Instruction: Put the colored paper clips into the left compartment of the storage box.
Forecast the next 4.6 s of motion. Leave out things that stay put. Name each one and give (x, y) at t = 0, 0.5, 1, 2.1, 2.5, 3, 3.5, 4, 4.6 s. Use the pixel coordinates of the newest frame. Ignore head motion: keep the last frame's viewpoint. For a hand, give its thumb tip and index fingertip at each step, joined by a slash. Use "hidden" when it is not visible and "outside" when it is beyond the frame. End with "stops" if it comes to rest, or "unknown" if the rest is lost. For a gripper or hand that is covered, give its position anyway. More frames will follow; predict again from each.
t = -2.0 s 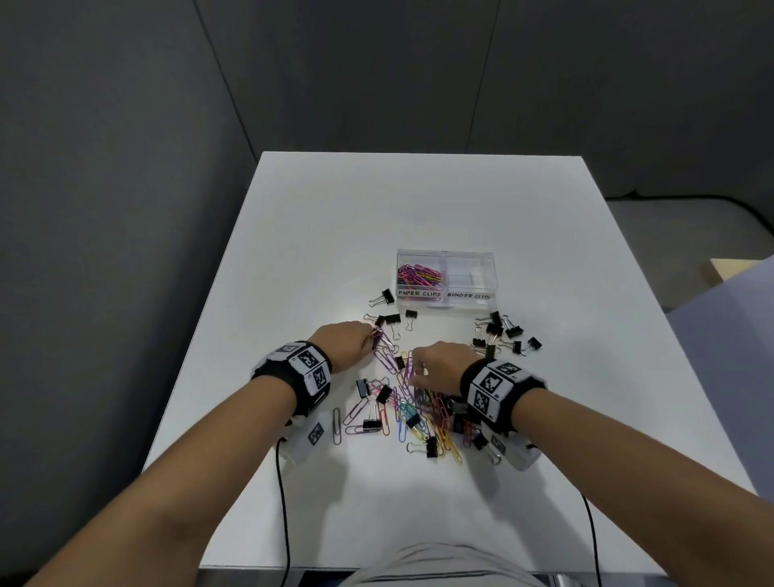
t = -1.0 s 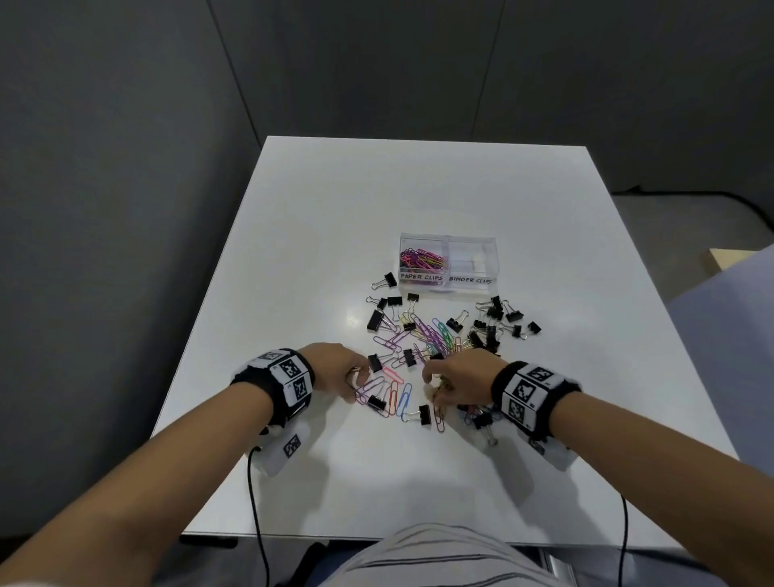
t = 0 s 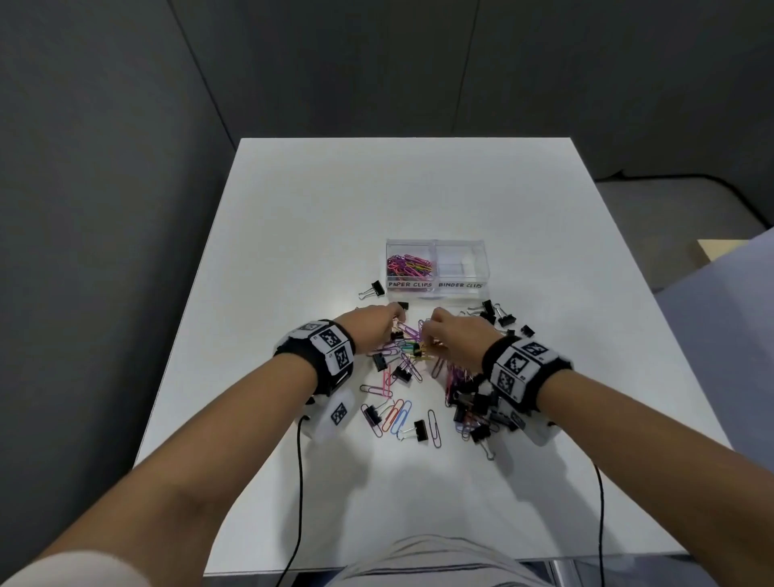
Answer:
bunch of yellow paper clips: (424, 349) (427, 220) (407, 253) (413, 260) (413, 260) hidden hidden hidden hidden
left hand: (387, 324)/(398, 319) (384, 261)/(394, 259) (376, 237)/(392, 232) (373, 284)/(376, 281) (372, 294)/(369, 290) (370, 295)/(379, 292) (406, 321)/(410, 305) (399, 314)/(402, 308) (392, 316)/(396, 309)
right hand: (425, 346)/(427, 338) (423, 223)/(421, 232) (411, 256)/(404, 233) (426, 321)/(423, 317) (433, 309)/(432, 310) (462, 297)/(473, 298) (485, 302)/(471, 303) (452, 314)/(463, 318) (459, 309)/(452, 309)

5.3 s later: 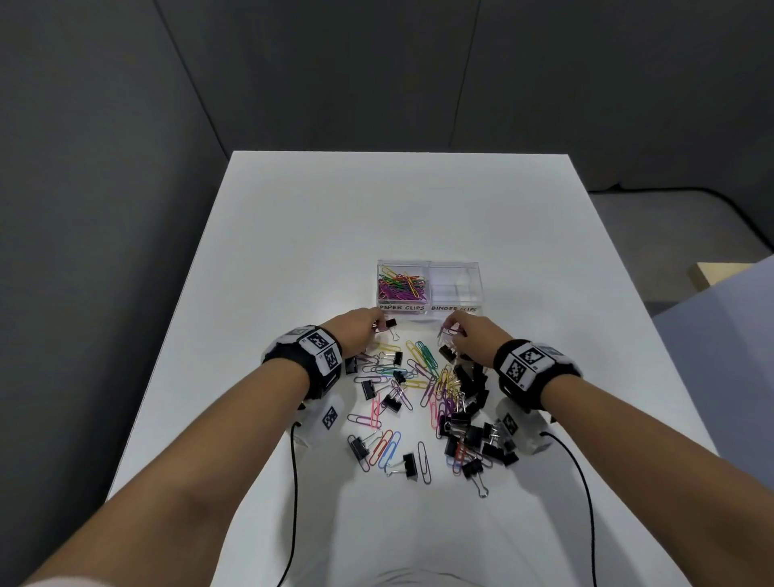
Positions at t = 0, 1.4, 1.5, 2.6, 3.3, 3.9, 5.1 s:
left hand: (368, 330)/(380, 325) (385, 337)/(382, 336) (382, 326)/(378, 327) (402, 272)/(405, 274) (426, 379)/(431, 356) (426, 360)/(417, 353) (391, 328)/(381, 337)
right hand: (453, 332)/(446, 331) (427, 335)/(431, 342) (427, 316)/(433, 325) (425, 294)/(420, 297) (447, 342)/(446, 338) (467, 341)/(465, 337) (465, 341)/(456, 343)

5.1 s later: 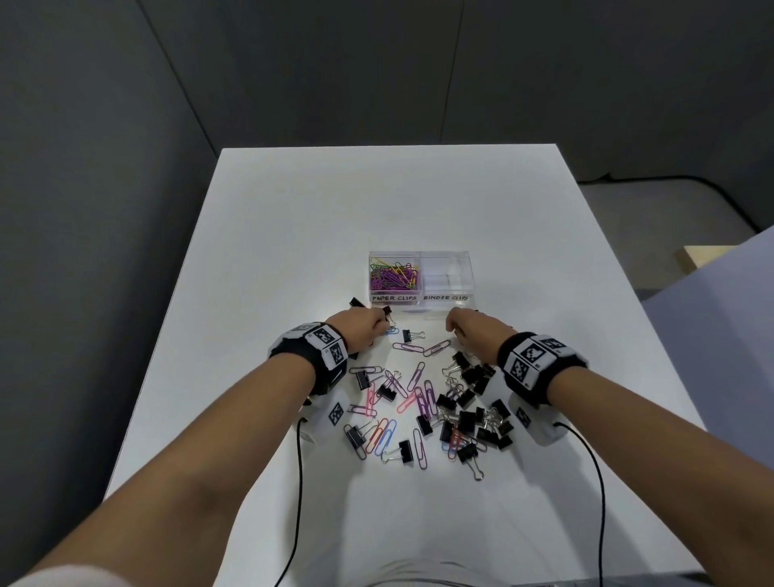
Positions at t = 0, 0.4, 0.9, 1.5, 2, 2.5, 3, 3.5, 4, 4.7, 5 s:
left hand: (384, 318)/(375, 328) (381, 331)/(380, 322) (370, 317)/(374, 314) (363, 332)/(371, 323) (363, 322)/(359, 319) (351, 315)/(334, 319) (354, 332)/(344, 328) (371, 307)/(365, 302) (360, 348)/(351, 350) (375, 341)/(367, 343) (384, 304)/(368, 310)
right hand: (457, 328)/(449, 331) (442, 353)/(440, 348) (426, 335)/(422, 336) (413, 346)/(415, 344) (424, 345)/(425, 343) (412, 357)/(422, 357) (425, 375)/(423, 369) (436, 349)/(429, 347) (421, 389)/(440, 377) (452, 345)/(457, 353) (441, 303)/(442, 311)

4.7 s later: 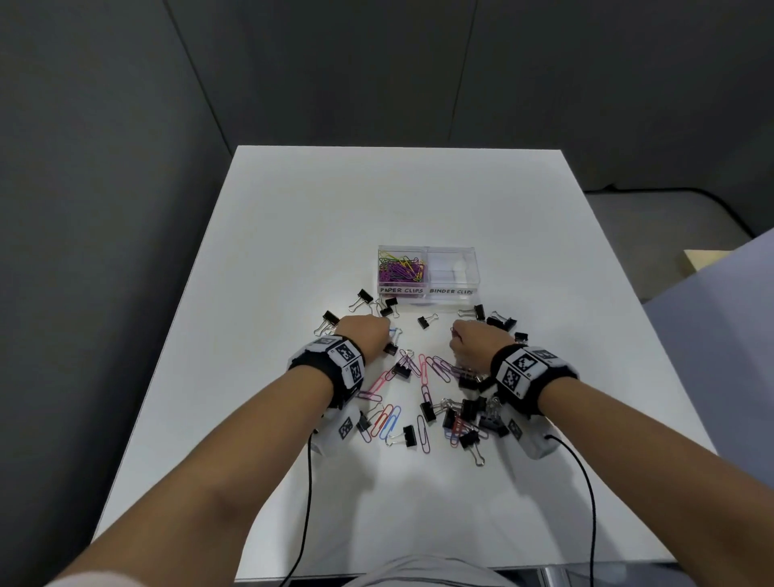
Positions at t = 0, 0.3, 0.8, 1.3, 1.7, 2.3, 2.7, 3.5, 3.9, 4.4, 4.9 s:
left hand: (382, 330)/(374, 332) (392, 294)/(376, 301) (376, 273)/(356, 289) (396, 249)/(381, 257) (428, 261)/(423, 267) (408, 292)/(409, 284) (416, 361)/(398, 346) (379, 333)/(373, 332) (385, 323)/(386, 307) (391, 313)/(396, 308) (408, 302)/(419, 288)
right hand: (457, 336)/(461, 344) (447, 295)/(447, 303) (381, 246)/(375, 249) (410, 265)/(410, 266) (430, 359)/(434, 347) (445, 337)/(443, 335) (434, 354)/(440, 346) (465, 342)/(462, 341) (461, 357)/(465, 358) (452, 339)/(453, 337) (408, 337)/(415, 333)

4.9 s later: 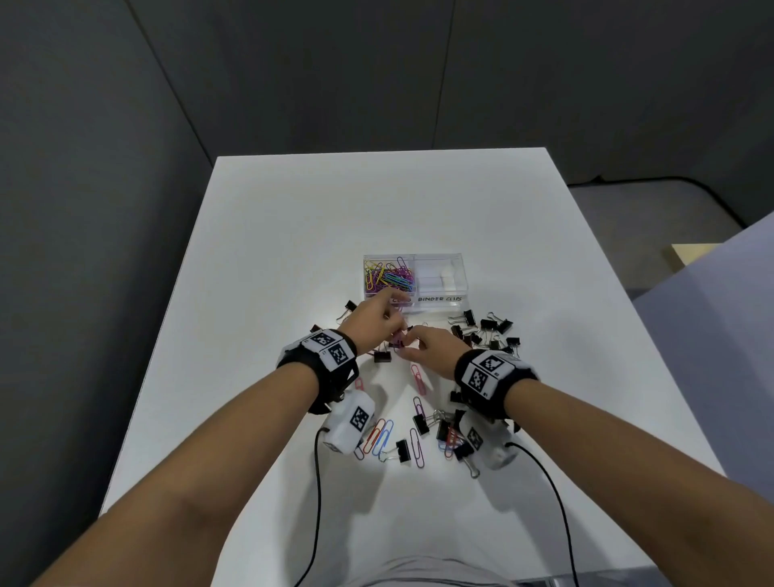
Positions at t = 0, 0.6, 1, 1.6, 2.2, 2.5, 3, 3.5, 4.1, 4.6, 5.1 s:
black binder clip: (353, 438) (353, 438) (353, 438) (353, 438) (353, 438) (353, 438) (353, 438) (353, 438) (354, 439) (364, 344) (366, 345)
left hand: (396, 313)/(407, 298) (377, 346)/(374, 342) (371, 358)/(373, 346) (368, 358)/(363, 350) (376, 376)/(345, 389) (352, 375)/(359, 375) (366, 405)/(368, 387) (371, 371)/(371, 369) (375, 424)/(359, 419) (365, 364)/(361, 371) (369, 405)/(365, 400)
right hand: (398, 349)/(405, 343) (414, 366)/(422, 362) (463, 338)/(468, 343) (490, 352)/(497, 362) (460, 431)/(458, 404) (462, 388)/(455, 358) (443, 403)/(437, 395) (462, 381)/(448, 369) (452, 427)/(457, 420) (459, 410)/(448, 408) (446, 415)/(450, 403)

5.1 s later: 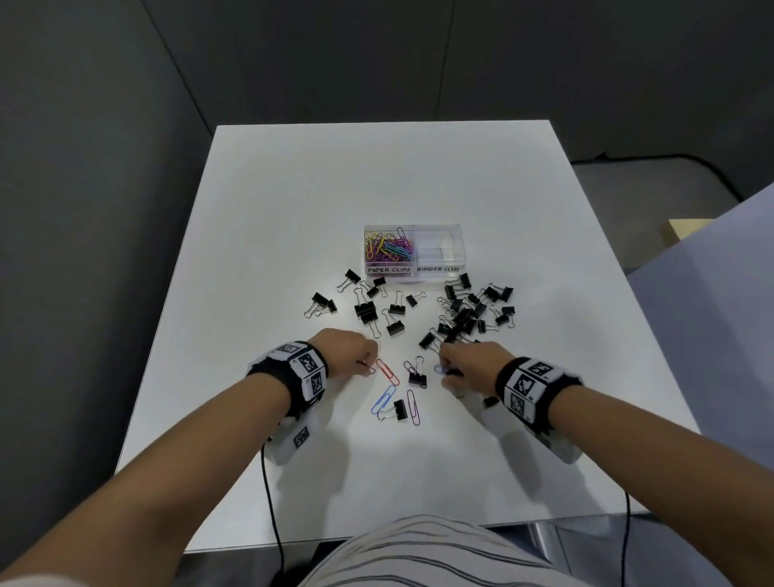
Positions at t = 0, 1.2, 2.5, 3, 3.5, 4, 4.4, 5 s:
black binder clip: (399, 410) (399, 410) (399, 410) (390, 349) stops
left hand: (368, 368)/(365, 363) (395, 369)/(386, 361) (407, 388)/(403, 369) (417, 397)/(419, 371) (415, 331)/(404, 328) (353, 262)/(345, 266) (350, 253)/(344, 254) (394, 236)/(399, 232)
right hand: (442, 377)/(446, 367) (415, 373)/(416, 360) (420, 360)/(428, 350) (454, 342)/(461, 339) (464, 299)/(459, 293) (395, 234)/(397, 234) (391, 241)/(385, 229) (465, 273)/(460, 270)

